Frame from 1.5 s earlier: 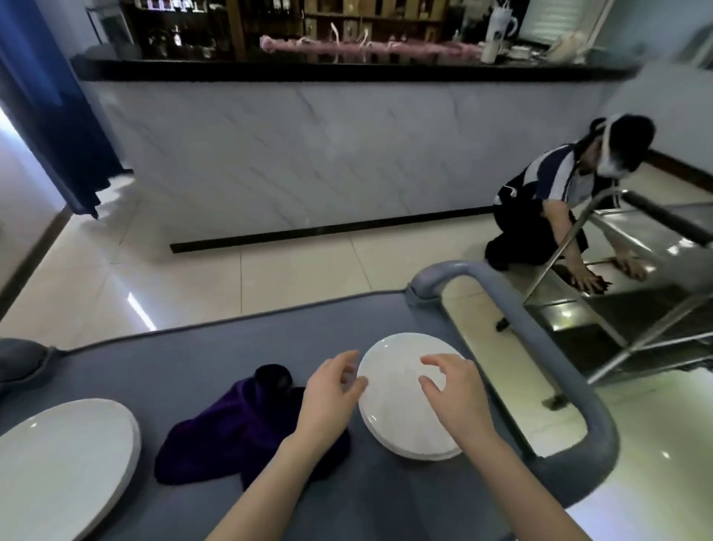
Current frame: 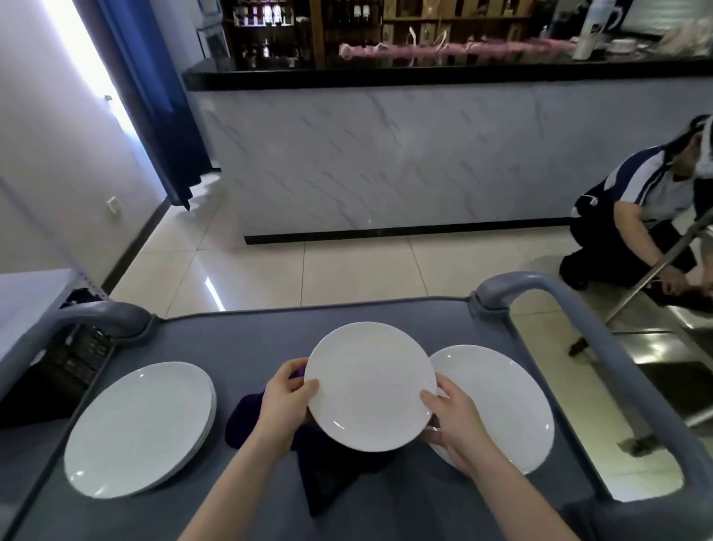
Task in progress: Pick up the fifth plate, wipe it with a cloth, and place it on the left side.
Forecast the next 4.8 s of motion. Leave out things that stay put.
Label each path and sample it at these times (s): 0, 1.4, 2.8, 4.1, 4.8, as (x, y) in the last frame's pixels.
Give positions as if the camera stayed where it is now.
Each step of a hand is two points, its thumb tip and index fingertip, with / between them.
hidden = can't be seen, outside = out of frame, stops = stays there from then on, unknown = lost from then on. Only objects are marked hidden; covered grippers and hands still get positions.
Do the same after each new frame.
white round plate: (370, 386) (362, 374) (351, 380) (350, 368) (341, 382)
purple and black cloth: (306, 446) (287, 415) (304, 376) (290, 384) (295, 359)
left hand: (312, 385)/(315, 364) (339, 346)/(340, 327) (340, 384)/(346, 342) (322, 403)/(327, 358) (359, 360)/(367, 320)
right hand: (421, 395)/(414, 378) (411, 377)/(404, 357) (405, 376)/(393, 349) (402, 373)/(396, 346) (387, 388)/(378, 359)

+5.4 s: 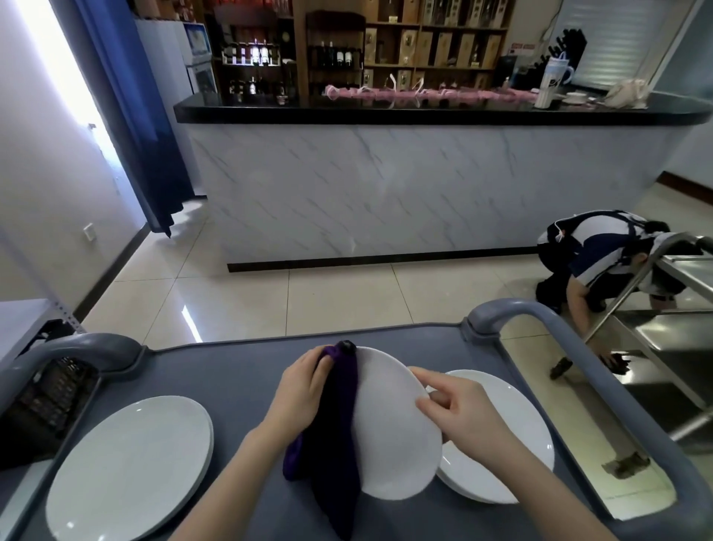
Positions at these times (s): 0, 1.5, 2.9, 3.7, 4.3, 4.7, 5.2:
white round plate: (378, 423) (377, 413) (367, 409) (368, 388) (360, 408) (369, 440) (360, 394)
left hand: (328, 355)/(342, 357) (358, 367)/(352, 371) (317, 357)/(311, 379) (310, 348)/(309, 369) (317, 346)/(312, 364) (347, 373)/(327, 382) (301, 354)/(294, 381)
right hand: (424, 399)/(393, 370) (395, 368)/(378, 351) (418, 356)/(407, 365) (425, 336)/(414, 349) (387, 340)/(387, 355) (369, 365)/(374, 378) (414, 345)/(404, 352)

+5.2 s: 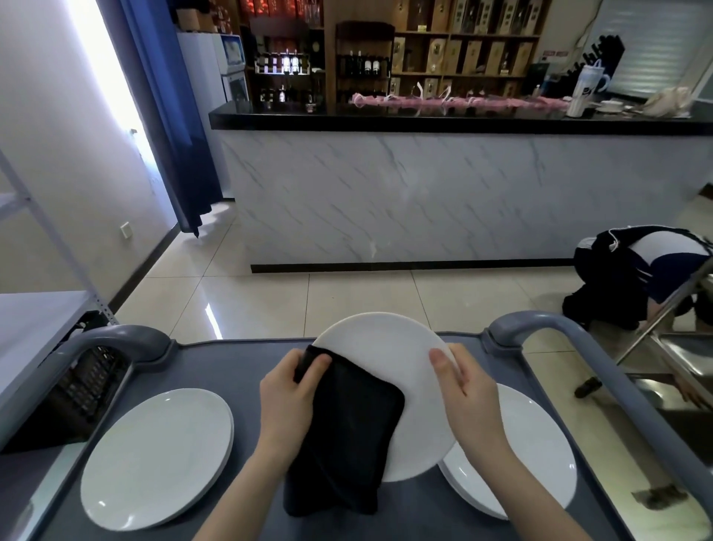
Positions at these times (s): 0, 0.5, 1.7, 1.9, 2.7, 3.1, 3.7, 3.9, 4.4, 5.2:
white round plate: (379, 397) (377, 405) (379, 418) (380, 423) (377, 420) (369, 408) (365, 391) (373, 416) (363, 396) (364, 389)
purple and black cloth: (343, 433) (338, 422) (327, 427) (327, 433) (333, 437) (327, 430) (339, 433) (330, 429) (330, 432) (328, 437)
left hand: (322, 355)/(314, 381) (336, 340)/(327, 361) (338, 360)/(326, 369) (341, 358)/(328, 371) (337, 356)/(329, 371) (324, 359)/(315, 377) (303, 365)/(297, 397) (327, 357)/(321, 373) (299, 364)/(301, 385) (305, 360)/(303, 382)
right hand: (434, 352)/(424, 359) (405, 337)/(401, 350) (381, 360)/(381, 341) (381, 353)/(385, 368) (401, 351)/(402, 374) (402, 361)/(401, 339) (421, 350)/(423, 383) (396, 351)/(397, 369) (409, 349)/(406, 359) (409, 343)/(406, 366)

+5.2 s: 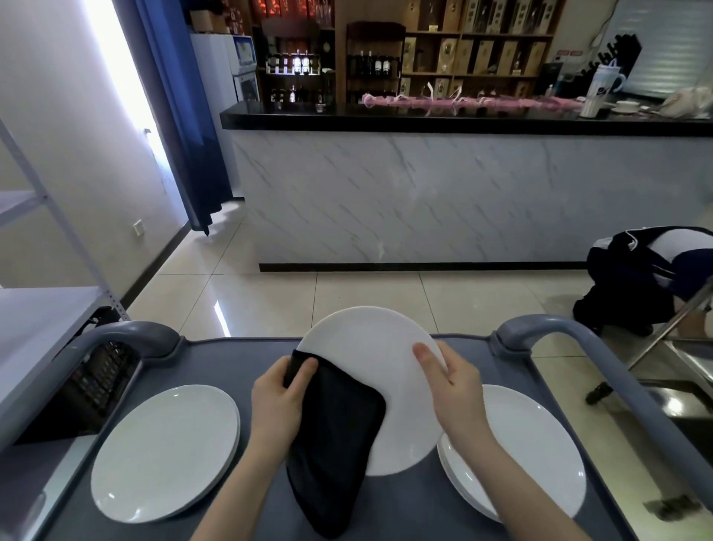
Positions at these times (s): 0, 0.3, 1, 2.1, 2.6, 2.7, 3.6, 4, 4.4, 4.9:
white round plate: (370, 390) (383, 414) (387, 429) (396, 411) (384, 407) (384, 403) (386, 405) (393, 406) (392, 385) (404, 386)
purple and black cloth: (333, 437) (336, 430) (335, 437) (323, 432) (335, 440) (338, 436) (351, 432) (355, 441) (364, 416) (359, 427)
left hand: (311, 359)/(309, 381) (342, 356)/(337, 367) (348, 368)/(334, 385) (350, 366)/(351, 366) (345, 385)/(349, 383) (351, 389)/(356, 383) (368, 386)/(371, 343) (386, 418)/(386, 369) (394, 387)/(393, 336) (366, 388)/(360, 347)
right hand: (416, 345)/(413, 368) (391, 346)/(394, 363) (381, 356)/(387, 372) (403, 353)/(404, 367) (396, 359)/(419, 356) (384, 361)/(405, 353) (401, 398)/(381, 380) (415, 389)/(396, 371) (410, 380)/(391, 354) (428, 373)/(412, 352)

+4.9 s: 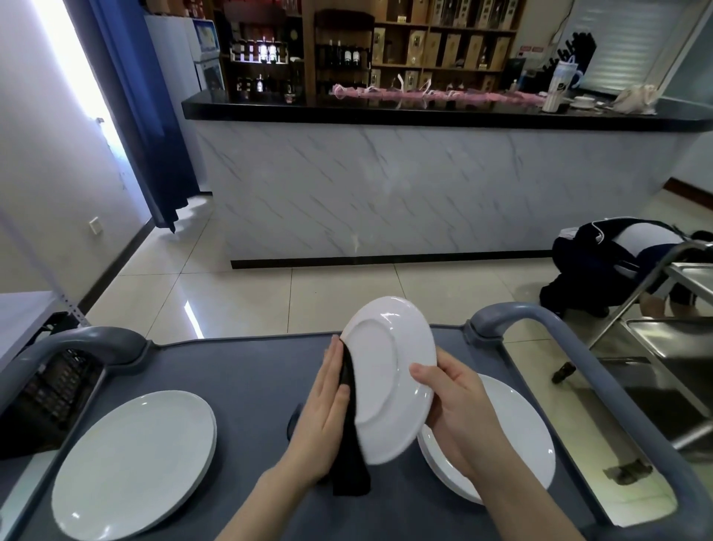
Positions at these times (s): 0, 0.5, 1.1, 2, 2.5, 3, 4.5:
white round plate: (383, 380) (369, 381) (386, 382) (357, 374) (283, 408) (160, 451) (143, 455)
purple and black cloth: (340, 424) (349, 422) (344, 441) (327, 465) (322, 470) stops
left hand: (346, 384)/(339, 343) (377, 380)/(368, 331) (350, 400)/(345, 358) (321, 421)/(328, 399) (238, 425)/(217, 386) (103, 485)/(72, 444) (71, 491)/(43, 460)
right hand: (407, 366)/(391, 345) (386, 376)/(366, 351) (411, 371)/(396, 356) (378, 410)/(353, 373) (301, 480)/(256, 455) (201, 458)/(203, 412) (183, 465)/(188, 423)

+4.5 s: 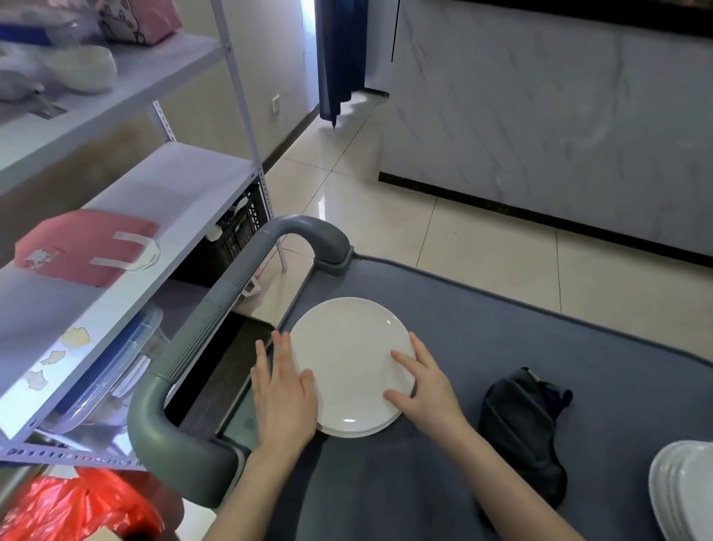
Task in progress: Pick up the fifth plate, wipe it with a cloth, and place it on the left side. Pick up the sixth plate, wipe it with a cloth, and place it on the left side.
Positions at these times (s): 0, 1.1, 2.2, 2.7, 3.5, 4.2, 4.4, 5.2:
purple and black cloth: (524, 441) (524, 441) (524, 441) (524, 441) (521, 461) (643, 499) (626, 499) (642, 509)
white round plate: (696, 496) (696, 496) (656, 501) (586, 436) (593, 456) (567, 429) stops
left hand: (298, 372)/(279, 334) (679, 461)/(680, 449) (678, 508)/(676, 472) (594, 447)/(594, 415) (517, 402)/(517, 385) (699, 458)/(705, 422) (643, 487)/(697, 464) (690, 488)/outside
right hand: (386, 392)/(391, 352) outside outside outside outside outside outside outside

